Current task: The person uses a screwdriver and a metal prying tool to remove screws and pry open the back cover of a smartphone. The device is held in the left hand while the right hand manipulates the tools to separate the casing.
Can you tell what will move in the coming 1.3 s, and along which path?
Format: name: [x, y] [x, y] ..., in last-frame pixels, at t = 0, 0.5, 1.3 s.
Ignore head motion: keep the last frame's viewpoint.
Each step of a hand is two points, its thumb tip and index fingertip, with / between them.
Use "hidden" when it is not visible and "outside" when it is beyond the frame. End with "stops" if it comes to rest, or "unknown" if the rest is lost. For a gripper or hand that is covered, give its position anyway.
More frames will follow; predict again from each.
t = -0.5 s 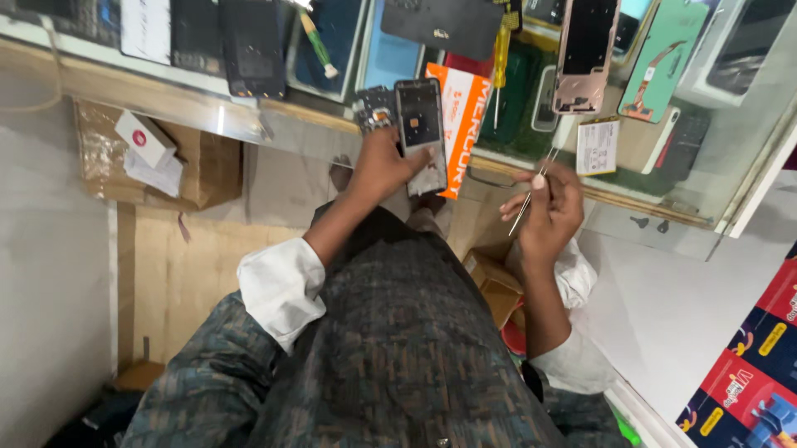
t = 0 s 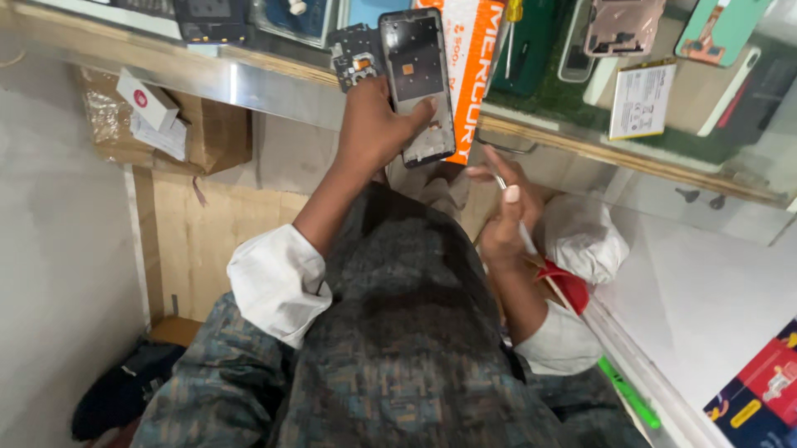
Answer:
thin metal prying tool: [512, 207] [467, 204] [455, 207]
right hand: [508, 188]/[492, 158] [455, 179]/[465, 173] [450, 175]/[455, 172]

